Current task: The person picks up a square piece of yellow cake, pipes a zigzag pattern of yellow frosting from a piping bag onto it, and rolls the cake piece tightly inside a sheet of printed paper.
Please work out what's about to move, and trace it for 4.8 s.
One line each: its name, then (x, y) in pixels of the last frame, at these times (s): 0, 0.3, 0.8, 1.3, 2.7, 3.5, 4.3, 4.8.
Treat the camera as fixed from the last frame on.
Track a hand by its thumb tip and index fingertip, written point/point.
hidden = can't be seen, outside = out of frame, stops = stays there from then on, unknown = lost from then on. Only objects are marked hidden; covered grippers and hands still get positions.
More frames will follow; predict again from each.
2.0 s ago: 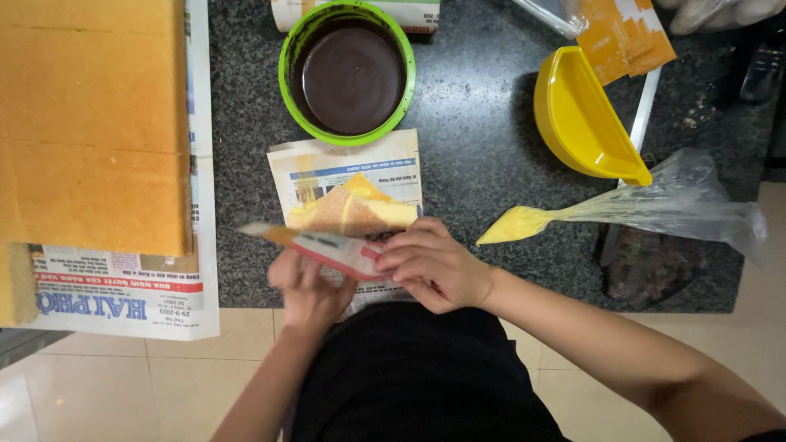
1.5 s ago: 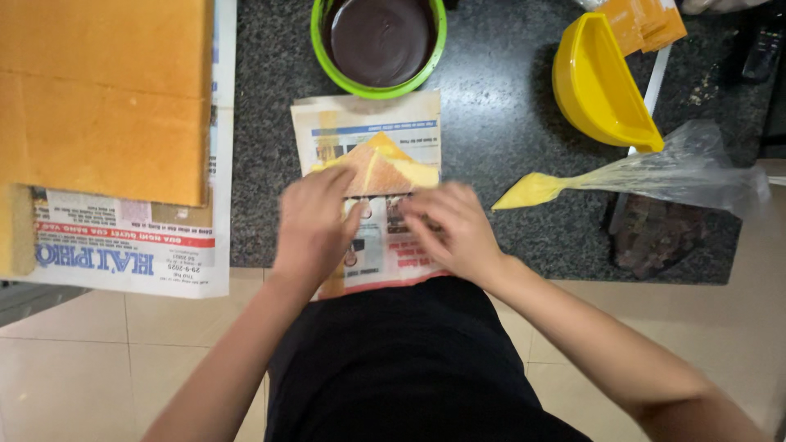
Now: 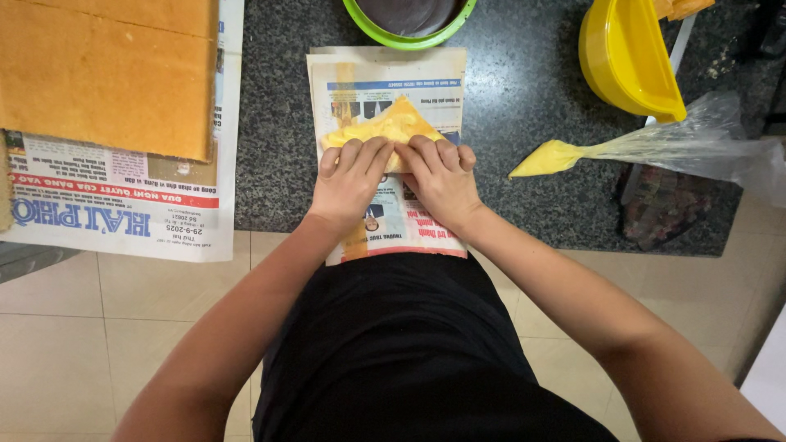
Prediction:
printed newspaper wrapping sheet: (391, 184) (391, 184) (391, 184) (391, 184) (398, 189) (415, 176) (415, 176) (409, 194)
dark patterned cloth: (663, 206) (663, 206) (663, 206) (663, 206) (663, 206) (690, 165) (641, 191) (627, 204)
left hand: (373, 173)/(387, 140) (374, 175)/(386, 147) (362, 181)/(391, 149) (370, 182)/(390, 154) (370, 211)/(384, 191) (541, 222)/(556, 205) (590, 254)/(608, 224) (374, 267)/(379, 237)
right hand: (406, 172)/(398, 144) (405, 173)/(399, 150) (416, 118)/(417, 105) (420, 114)/(418, 104) (458, 228)/(448, 212) (645, 184)/(665, 176) (645, 199)/(649, 199) (438, 267)/(443, 237)

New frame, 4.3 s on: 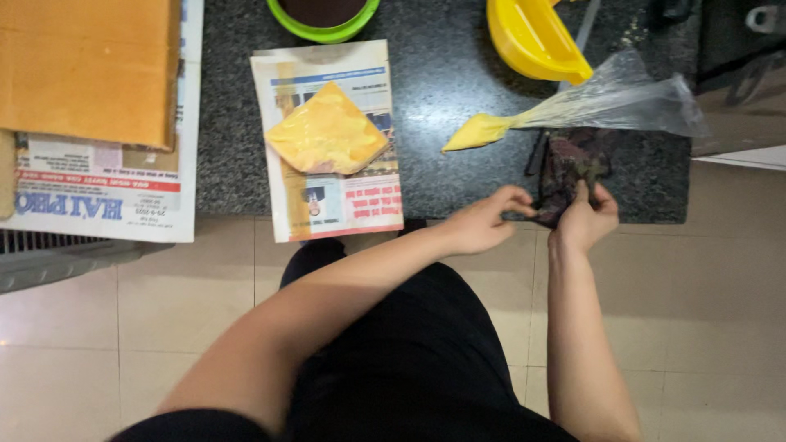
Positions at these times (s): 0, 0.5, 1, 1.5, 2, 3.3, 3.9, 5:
frosted yellow cake piece: (327, 131) (327, 131) (327, 131) (327, 131) (327, 131) (330, 139) (330, 130) (340, 102)
printed newspaper wrapping sheet: (332, 160) (326, 174) (322, 175) (324, 178) (326, 181) (322, 180) (322, 173) (331, 132)
dark patterned cloth: (575, 172) (527, 175) stops
left hand: (509, 228)/(526, 199) (297, 244)/(298, 215) (285, 212)/(288, 207) (287, 189)/(277, 178) (307, 216)/(315, 198) (312, 210)/(315, 193) (310, 191)/(314, 173) (316, 120)/(319, 111)
right hand: (581, 180)/(587, 181) (357, 244)/(357, 212) (365, 210)/(364, 198) (363, 192)/(357, 180) (349, 219)/(358, 186) (331, 207)/(324, 188) (331, 184)/(328, 178) (331, 117)/(335, 114)

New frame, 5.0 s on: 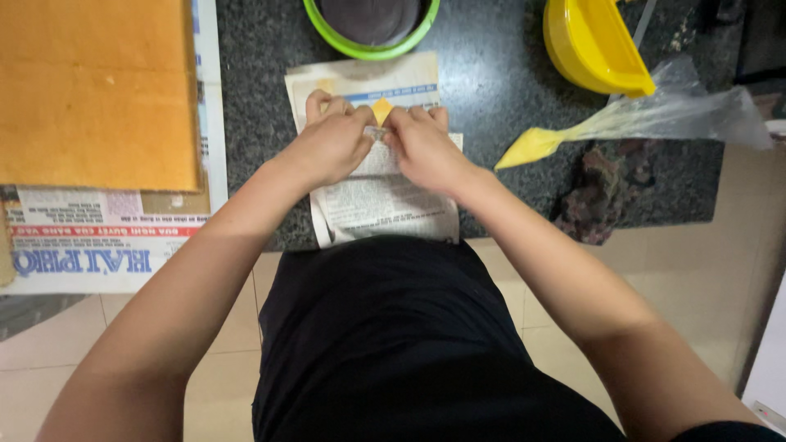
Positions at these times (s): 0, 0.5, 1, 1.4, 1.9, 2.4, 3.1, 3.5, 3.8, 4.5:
printed newspaper wrapping sheet: (378, 150) (376, 143) (378, 143) (379, 138) (386, 135) (387, 125) (376, 128) (374, 130) (375, 133) (374, 138)
left hand: (367, 140)/(367, 129) (369, 129)/(374, 113) (376, 121)/(374, 103) (368, 116)/(354, 90) (366, 133)/(372, 107) (397, 174)/(375, 103) (376, 162)/(366, 96) (371, 163)/(365, 108) (369, 166)/(366, 115) (372, 174)/(360, 125)
right hand: (387, 137)/(388, 133) (382, 130)/(386, 121) (382, 119)/(387, 111) (388, 113)/(402, 104) (387, 108)/(402, 99) (406, 82)/(413, 68) (389, 153)/(377, 93) (391, 155)/(375, 102) (392, 160)/(379, 113) (394, 160)/(378, 119)

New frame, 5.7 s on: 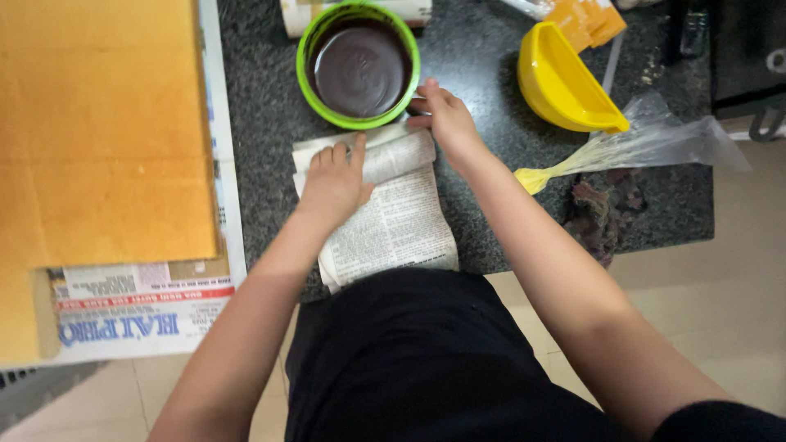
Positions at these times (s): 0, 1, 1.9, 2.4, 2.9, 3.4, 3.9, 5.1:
printed newspaper wrapping sheet: (373, 160) (377, 159) (361, 148) (378, 52) (383, 46) (368, 57) (347, 41) (347, 41)
green bowl of chocolate: (359, 65) (484, 62) (486, 43) stops
square yellow cake piece: (25, 316) (25, 316) (25, 316) (25, 316) (25, 316) (25, 316) (25, 316) outside
left hand: (366, 185)/(359, 133) (383, 184)/(369, 137) (372, 175)/(359, 125) (392, 81)/(391, 28) (386, 61)/(404, 7) (396, 93)/(388, 35) (381, 114)/(364, 60) outside
right hand: (420, 84)/(411, 90) (509, 101)/(502, 109) (418, 181)/(427, 168) (407, 168)/(419, 150) (409, 166)/(414, 152) (414, 160)/(418, 145) (414, 181)/(410, 160) (168, 289)/(167, 276)

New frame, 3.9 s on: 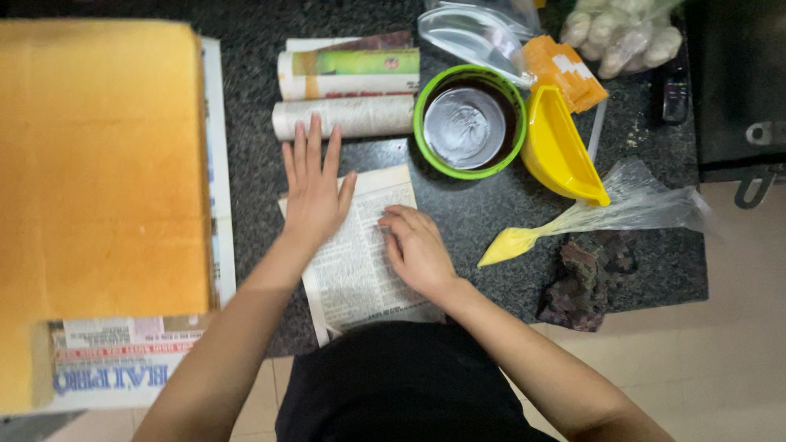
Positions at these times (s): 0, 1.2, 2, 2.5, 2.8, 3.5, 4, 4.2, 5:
printed newspaper wrapping sheet: (344, 118) (344, 118) (344, 118) (344, 118) (344, 118) (344, 118) (331, 128) (329, 127) (323, 139)
square yellow cake piece: (22, 366) outside outside outside (116, 397) (338, 263) (344, 269) stops
left hand: (355, 179)/(336, 132) outside outside outside (76, 441)/(95, 403) (306, 284)/(291, 267) (355, 165)/(348, 107) (352, 164)/(352, 106) (347, 178)/(349, 111)
right hand: (388, 243)/(384, 222) (146, 350)/(147, 335) (11, 356)/(35, 359) (96, 388)/(111, 398) (161, 350)/(156, 342) (358, 258)/(373, 250) (409, 248)/(421, 227) (411, 248)/(422, 231) (404, 252)/(417, 235)

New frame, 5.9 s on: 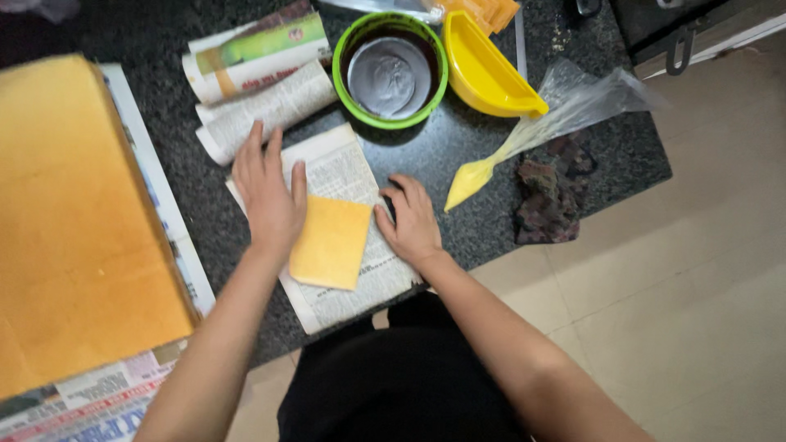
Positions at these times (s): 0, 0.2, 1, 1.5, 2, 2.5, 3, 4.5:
piping bag of yellow frosting: (493, 162) (482, 167) (524, 197) (369, 224) (355, 216) (357, 231) (392, 221) (390, 257)
left hand: (302, 166)/(278, 130) (293, 247)/(261, 220) (265, 259)/(266, 229) (264, 249)/(267, 224) stops
right hand: (377, 210)/(385, 192) (447, 183)/(464, 169) (519, 183)/(500, 187) (376, 192)/(348, 235) (355, 189)/(331, 227) (357, 207)/(328, 243) (395, 197)/(366, 230) (388, 231)/(367, 268)

